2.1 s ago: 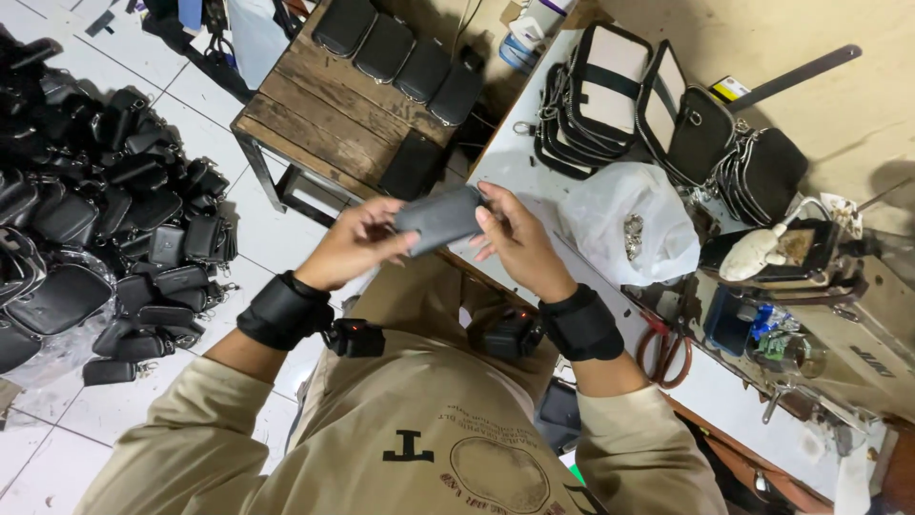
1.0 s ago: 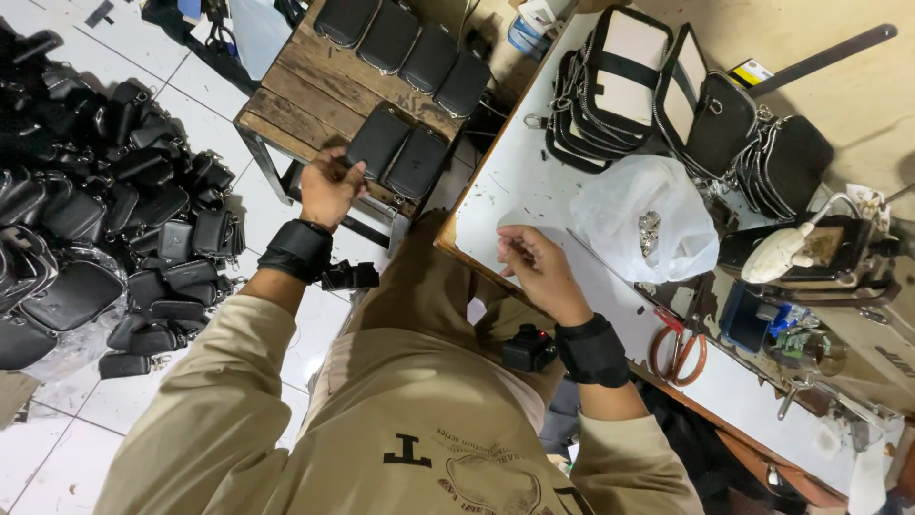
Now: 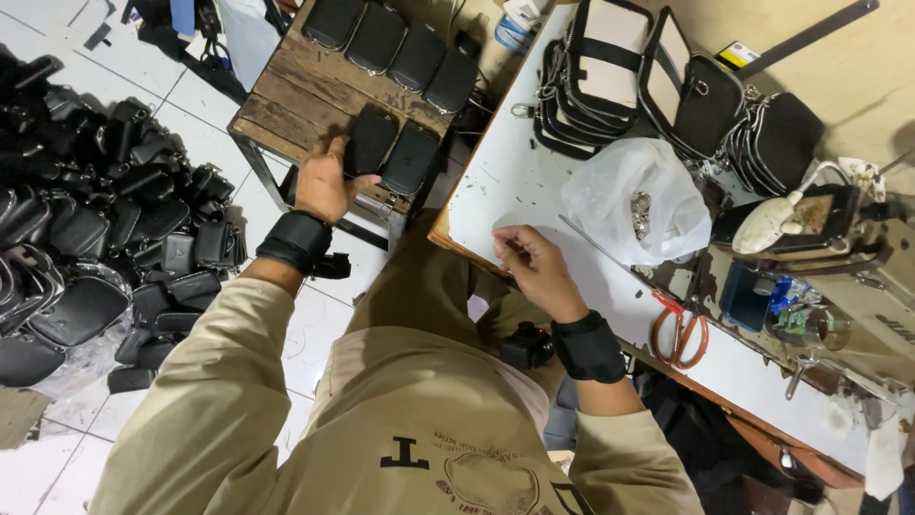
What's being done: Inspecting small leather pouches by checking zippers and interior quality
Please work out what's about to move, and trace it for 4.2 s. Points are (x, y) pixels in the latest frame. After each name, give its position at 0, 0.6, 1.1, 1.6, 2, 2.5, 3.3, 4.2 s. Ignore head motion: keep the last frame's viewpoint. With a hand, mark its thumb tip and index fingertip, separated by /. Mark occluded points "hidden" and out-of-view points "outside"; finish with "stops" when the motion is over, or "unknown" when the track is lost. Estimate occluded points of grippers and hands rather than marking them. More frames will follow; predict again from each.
closed black leather pouch: (369, 140) (362, 141) (367, 129) (371, 130) (367, 127) (376, 129) (395, 134) (395, 134)
black zip pouch with white lining: (663, 69) (663, 69) (663, 69) (663, 69) (663, 69) (663, 69) (673, 44) (568, 209)
left hand: (373, 182)/(346, 142) (359, 181)/(335, 141) (372, 159)/(346, 124) (414, 183)/(366, 119) (409, 188)/(364, 126) (542, 84)/(540, 42) (641, 72)/(634, 56) (521, 164)/(521, 158)
right hand: (498, 247)/(495, 233) (496, 254)/(494, 240) (493, 252)/(491, 242) (492, 252)/(488, 243) (491, 254)/(487, 244) (519, 262)/(513, 253) (550, 273)/(545, 269) (597, 219)/(600, 214)

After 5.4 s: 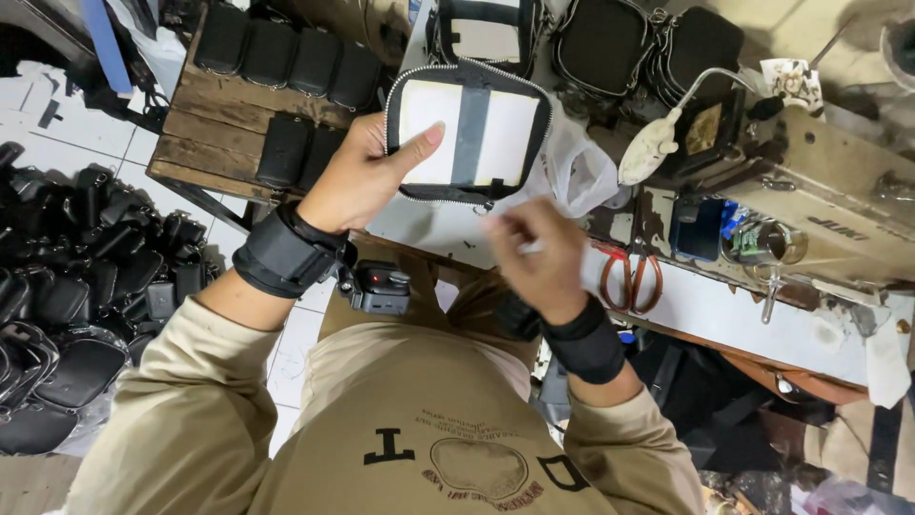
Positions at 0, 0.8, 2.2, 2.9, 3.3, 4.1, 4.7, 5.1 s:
black zip pouch with white lining: (469, 133) (451, 110) (462, 116) (459, 114) (447, 106) (454, 106) (437, 93) (443, 98)
red-handled scissors: (633, 257) (633, 257) (536, 242) (527, 248) (545, 239) (512, 231) (531, 237) (527, 235)
left hand: (448, 119)/(458, 122) (423, 97)/(436, 105) (438, 100)/(453, 99) (431, 102)/(444, 96) (407, 101)/(425, 92) (437, 133)/(424, 105) (441, 140)/(416, 101) (446, 147)/(424, 108)
right hand: (493, 218)/(503, 219) (573, 246)/(582, 236) (538, 263)/(537, 230) (532, 264)/(540, 228) (539, 261)/(550, 226) (510, 249)/(516, 213) (527, 259)/(542, 224) (522, 255)/(537, 219)

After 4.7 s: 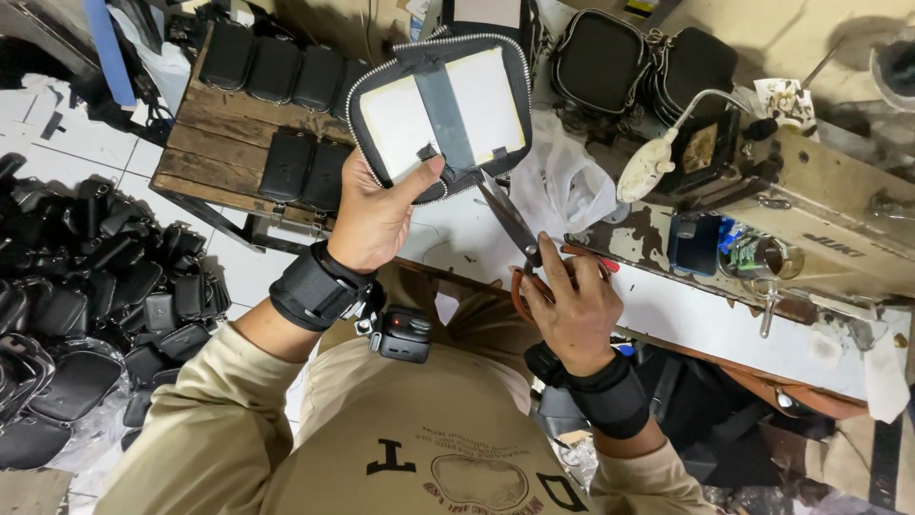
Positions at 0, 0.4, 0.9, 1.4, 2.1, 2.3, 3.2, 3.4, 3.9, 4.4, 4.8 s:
black zip pouch with white lining: (440, 114) (445, 119) (427, 116) (455, 149) (499, 175) (486, 177) (489, 158) (498, 188) (481, 210) (473, 224) (468, 223)
red-handled scissors: (532, 252) (528, 250) (621, 262) (624, 271) (636, 275) stops
left hand: (444, 159)/(420, 121) (449, 165)/(427, 128) (410, 130)/(411, 110) (426, 150)/(431, 133) (472, 233)/(481, 140) (486, 234)/(478, 135) (457, 182)/(451, 130) (494, 217)/(495, 147) (485, 249)/(506, 176) (477, 262)/(499, 207) (457, 241)/(488, 199)
right hand: (529, 273)/(543, 239) (523, 269)/(537, 234) (603, 286)/(628, 260) (611, 290)/(630, 267) (502, 216)/(510, 196) (484, 225)/(497, 208) (516, 201)/(540, 209) (513, 210)/(514, 216) (491, 235)/(509, 192) (480, 238)/(492, 225) (499, 225)/(509, 217)

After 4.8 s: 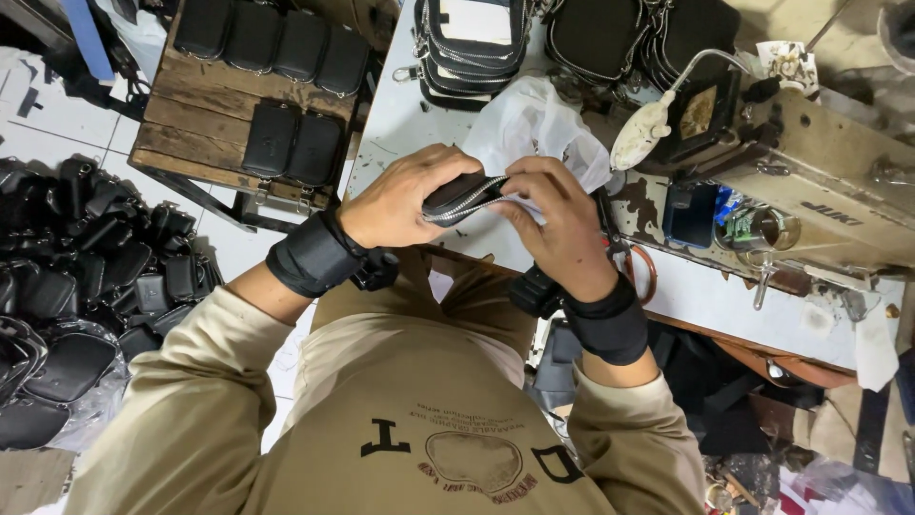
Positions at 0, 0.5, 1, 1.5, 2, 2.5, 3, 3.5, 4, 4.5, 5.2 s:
black zip pouch with white lining: (462, 197) (460, 204) (458, 207) (459, 210) (459, 212) (460, 211) (445, 202) (427, 195) (430, 197) (432, 198) (462, 202)
left hand: (450, 216)/(482, 172) (438, 221)/(476, 178) (447, 229)/(479, 184) (451, 233)/(479, 186) (458, 232)/(478, 191) (459, 230)/(478, 191) (449, 229)/(461, 182) (435, 218)/(441, 173) (439, 219)/(440, 176) (442, 220)/(442, 179) (487, 245)/(472, 178)
right hand: (494, 198)/(504, 191) (507, 205)/(508, 194) (509, 218)/(502, 190) (511, 201)/(502, 196) (516, 203)/(510, 192) (517, 197)/(511, 183) (548, 179)/(543, 166) (537, 173)/(534, 173) (545, 179)/(532, 170) (541, 186)/(541, 178) (487, 196)/(473, 176)

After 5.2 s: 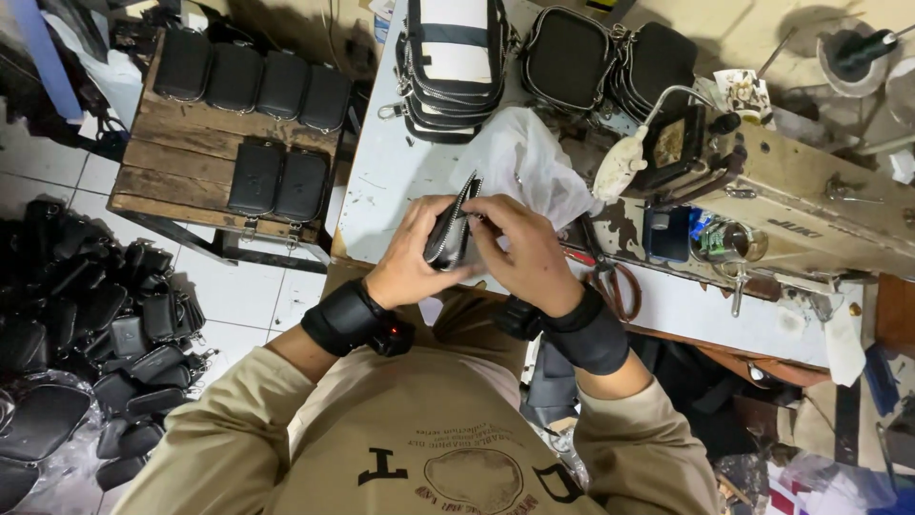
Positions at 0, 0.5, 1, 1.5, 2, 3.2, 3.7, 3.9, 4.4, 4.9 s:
black zip pouch with white lining: (452, 229) (453, 237) (467, 228) (463, 227) (441, 247) (441, 252) (440, 255) (439, 255) (442, 248) (446, 238)
small metal zipper slider: hidden hidden hidden hidden (499, 210) (484, 204) (478, 204) (476, 204) (470, 206) (465, 206)
left hand: (478, 269)/(459, 205) (454, 207)/(453, 211) (467, 213)/(468, 208) (460, 205)/(452, 201) (468, 226)/(472, 198) (476, 219)/(479, 214) (472, 218)/(476, 211) (471, 218)/(475, 210) (468, 212)/(472, 210) (463, 212)/(467, 211)
right hand: (476, 223)/(462, 205) (475, 223)/(459, 216) (484, 213)/(472, 204) (492, 210)/(478, 199) (501, 210)/(499, 202) (492, 206)/(490, 194) (484, 207)/(483, 196) (481, 209)/(479, 197) (476, 219)/(473, 202) (485, 206)/(481, 210)

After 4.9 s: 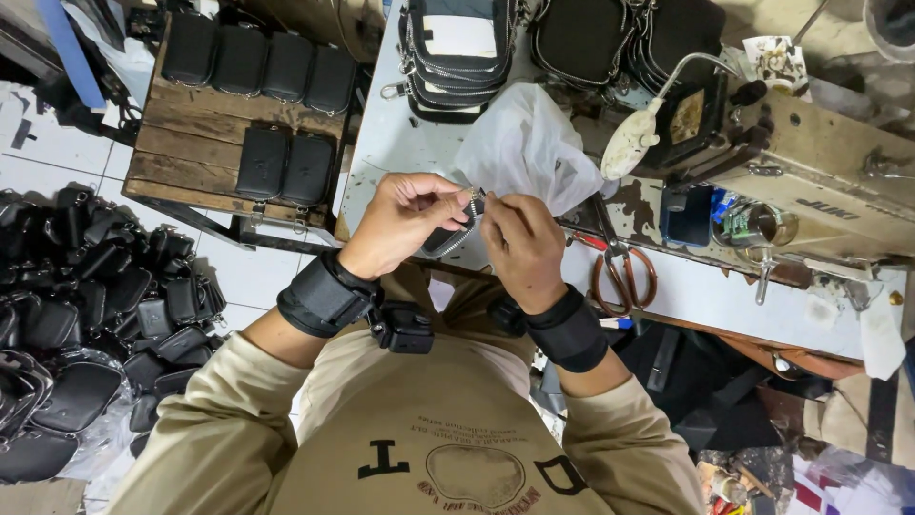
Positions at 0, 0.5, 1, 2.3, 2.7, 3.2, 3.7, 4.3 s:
black zip pouch with white lining: (452, 229) (455, 230) (452, 231) (453, 238) (452, 240) (448, 239) (447, 240) (448, 249)
right hand: (493, 195)/(488, 199) (487, 197)/(483, 204) (471, 215)/(484, 211) (474, 211)/(475, 214) (472, 212)/(476, 213) (473, 211)/(475, 212) (466, 209)/(472, 212) (470, 211)/(475, 221)

